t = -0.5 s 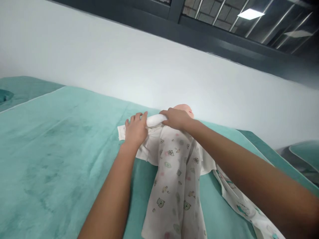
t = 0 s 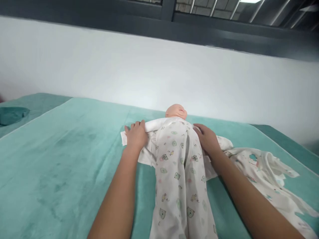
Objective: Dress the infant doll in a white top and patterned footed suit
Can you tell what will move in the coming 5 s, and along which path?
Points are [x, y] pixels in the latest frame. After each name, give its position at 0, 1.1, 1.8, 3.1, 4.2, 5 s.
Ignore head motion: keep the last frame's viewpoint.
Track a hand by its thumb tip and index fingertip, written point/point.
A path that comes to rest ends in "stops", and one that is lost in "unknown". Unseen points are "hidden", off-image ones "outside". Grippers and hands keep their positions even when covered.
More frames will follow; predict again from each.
infant doll: [176, 125] [164, 121] [169, 130] stops
white baby top with pale print: [150, 147] [198, 151] [204, 159] stops
green bear-print baby pants: [181, 176] [181, 176] [179, 181] [181, 211] outside outside
left hand: [144, 131]/[146, 122] [189, 122]/[188, 122] [172, 132]/[165, 125] [159, 169]/[155, 166] outside/[168, 225] outside
right hand: [193, 127]/[190, 124] [215, 134]/[215, 130] [183, 135]/[183, 128] [195, 167]/[195, 164] outside/[198, 218] outside

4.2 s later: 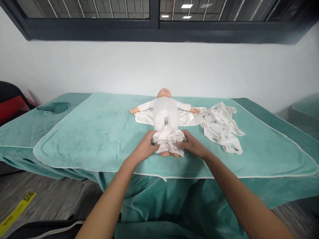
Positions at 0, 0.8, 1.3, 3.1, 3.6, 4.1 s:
infant doll: [165, 108] [165, 108] [165, 108] [164, 108] [161, 102] [125, 103]
green bear-print baby pants: [169, 141] [173, 151] [170, 162] [144, 140] [140, 130] [140, 130]
left hand: [162, 146]/[161, 135] [162, 152]/[163, 143] [148, 176]/[162, 154] [146, 123]/[145, 120] [154, 102]/[154, 106] [117, 102]/[117, 106]
right hand: [176, 144]/[176, 136] [179, 154]/[176, 147] [189, 155]/[181, 151] [165, 101]/[167, 97] unknown

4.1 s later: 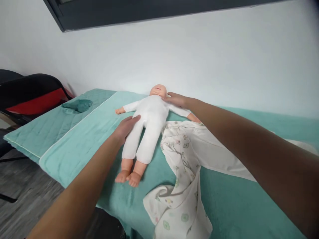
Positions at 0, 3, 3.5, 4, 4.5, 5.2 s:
right hand: [161, 97]/[162, 98] outside outside unknown

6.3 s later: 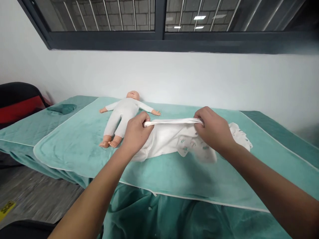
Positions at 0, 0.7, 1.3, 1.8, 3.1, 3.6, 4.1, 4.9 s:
left hand: [148, 126]/[147, 128] [150, 122]/[152, 115] [162, 122]/[160, 118] [166, 128]/[163, 122] [169, 139]/[168, 133] [168, 139]/[168, 134] [168, 139]/[168, 134] [156, 139]/[158, 134]
right hand: [199, 126]/[195, 122] [191, 125]/[186, 120] [179, 123]/[178, 120] [178, 126]/[175, 125] [187, 129]/[189, 130] [199, 125]/[200, 127] unknown

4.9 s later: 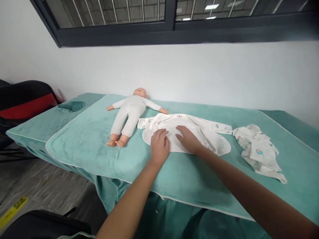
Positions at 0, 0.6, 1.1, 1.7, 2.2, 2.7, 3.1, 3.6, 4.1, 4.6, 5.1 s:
infant doll: [133, 108] [133, 108] [133, 108] [133, 108] [133, 108] [129, 106] [142, 103] [191, 125] [188, 128] [190, 128] [187, 126]
white baby top with teal print: [184, 134] [182, 135] [182, 136] [183, 135] [176, 138] [176, 138] [176, 138] [176, 138] [176, 138] [166, 138] [164, 136]
left hand: [164, 139]/[167, 134] [147, 141]/[147, 135] [145, 145]/[146, 134] [152, 145]/[154, 142] [118, 140]/[117, 132] [124, 140]/[120, 140] [131, 146]/[128, 146] [196, 195]/[190, 188] [179, 176]/[180, 170] [158, 125]/[156, 125] [150, 119]/[151, 121]
right hand: [177, 134]/[176, 128] [164, 116]/[163, 115] [164, 117]/[163, 114] [157, 122]/[158, 125] [148, 101]/[153, 99] unknown

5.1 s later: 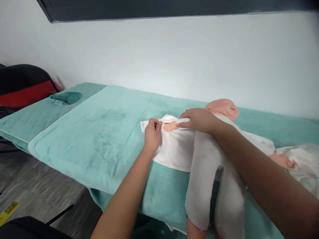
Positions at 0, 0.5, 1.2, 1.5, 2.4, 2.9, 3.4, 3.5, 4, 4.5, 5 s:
infant doll: [218, 143] [223, 144] [240, 140] [240, 140] [200, 133] [190, 128] [199, 137] [199, 137] [199, 137] [202, 116] [201, 115]
white baby top with teal print: [175, 146] [178, 145] [173, 141] [194, 153] [221, 158] [223, 151] [227, 142] [212, 143] [196, 142] [200, 118] [198, 117]
left hand: [160, 123]/[161, 125] [182, 126]/[182, 127] [189, 117]/[193, 112] [244, 130]/[247, 128] [229, 125]/[231, 123] [212, 120]/[214, 118] [233, 113]/[234, 115] [212, 108]/[216, 109] [183, 135]/[179, 134] [192, 110]/[191, 108] [181, 118]/[181, 116]
right hand: [178, 125]/[180, 123] [186, 119]/[182, 118] [217, 117]/[208, 124] [214, 117]/[208, 123] [247, 122]/[246, 133] unknown

